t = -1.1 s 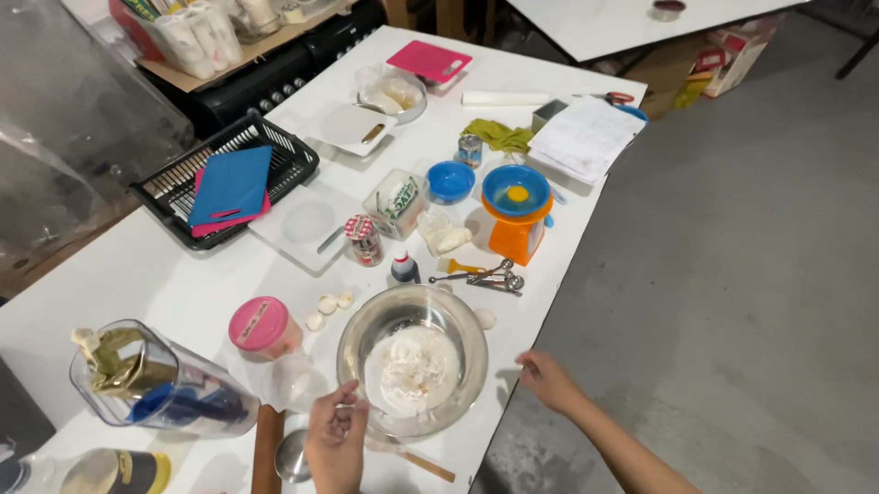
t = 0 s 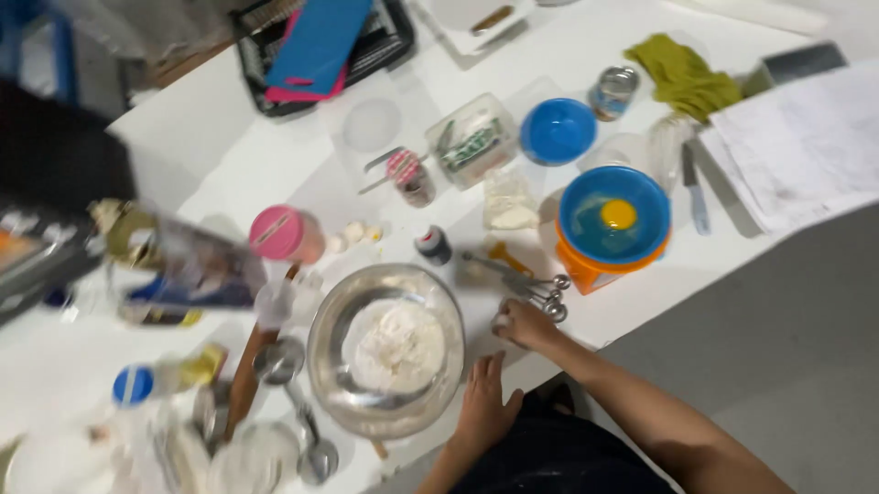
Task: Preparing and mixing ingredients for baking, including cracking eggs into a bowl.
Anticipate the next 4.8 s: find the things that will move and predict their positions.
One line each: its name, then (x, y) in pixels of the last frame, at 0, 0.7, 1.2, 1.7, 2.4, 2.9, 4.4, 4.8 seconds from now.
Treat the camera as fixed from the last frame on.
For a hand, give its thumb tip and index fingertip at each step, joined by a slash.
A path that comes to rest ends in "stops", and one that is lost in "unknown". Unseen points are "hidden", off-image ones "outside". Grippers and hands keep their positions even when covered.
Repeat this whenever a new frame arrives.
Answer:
white egg: (503, 322) (565, 326) (558, 303) (580, 262) (598, 230) (592, 224) (604, 226) (605, 223)
knife with pale blue handle: (694, 187) (694, 187) (685, 199) (695, 250) (750, 204) (706, 197) (658, 198) (658, 198)
left hand: (519, 403)/(504, 364) (576, 335)/(559, 311) (550, 313)/(544, 298) (573, 271)/(568, 262) (593, 230)/(591, 234) (587, 224)/(583, 228) (628, 238)/(596, 219) (619, 234)/(592, 214)
right hand: (492, 330)/(502, 314) (565, 315)/(560, 319) (657, 242)/(662, 225) (680, 275)/(675, 276) (737, 241)/(722, 228) (712, 239)/(703, 243) (619, 230)/(599, 211) (619, 229)/(603, 207)

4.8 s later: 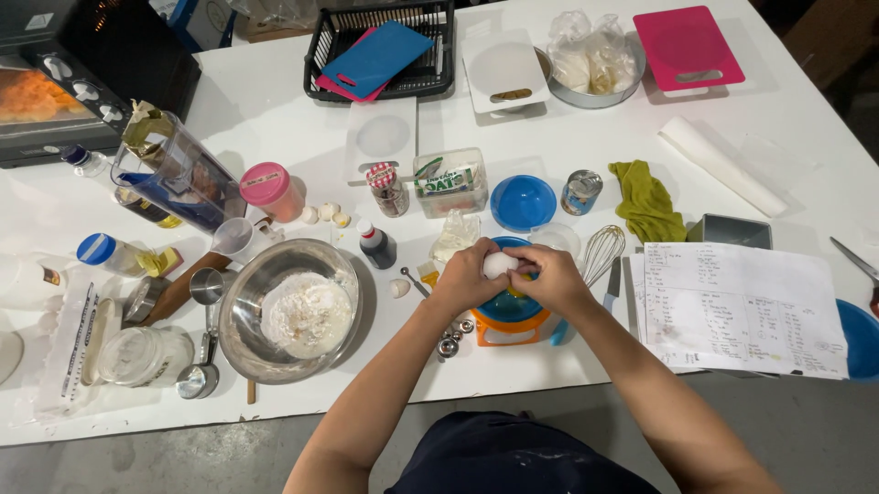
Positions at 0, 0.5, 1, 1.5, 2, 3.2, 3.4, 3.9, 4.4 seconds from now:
white egg: (500, 265) (500, 264) (511, 262) (501, 254) (480, 267) (388, 282) stops
blue bowl with egg yolks: (510, 284) (510, 284) (510, 284) (510, 284) (510, 284) (510, 284) (503, 287) (439, 309) (394, 366)
left hand: (507, 278)/(497, 254) (508, 275)/(496, 252) (502, 283)/(513, 248) (486, 266)/(503, 240) (488, 283)/(476, 252) (389, 290)/(370, 273) (393, 293)/(364, 272) (396, 360)/(394, 346) (361, 379)/(363, 362)
right hand: (509, 274)/(506, 251) (517, 271)/(511, 248) (533, 270)/(523, 248) (541, 277)/(531, 256) (530, 267)/(527, 246) (539, 285)/(550, 273) (531, 296)/(534, 285) (470, 313)/(472, 299) (425, 362)/(428, 344)

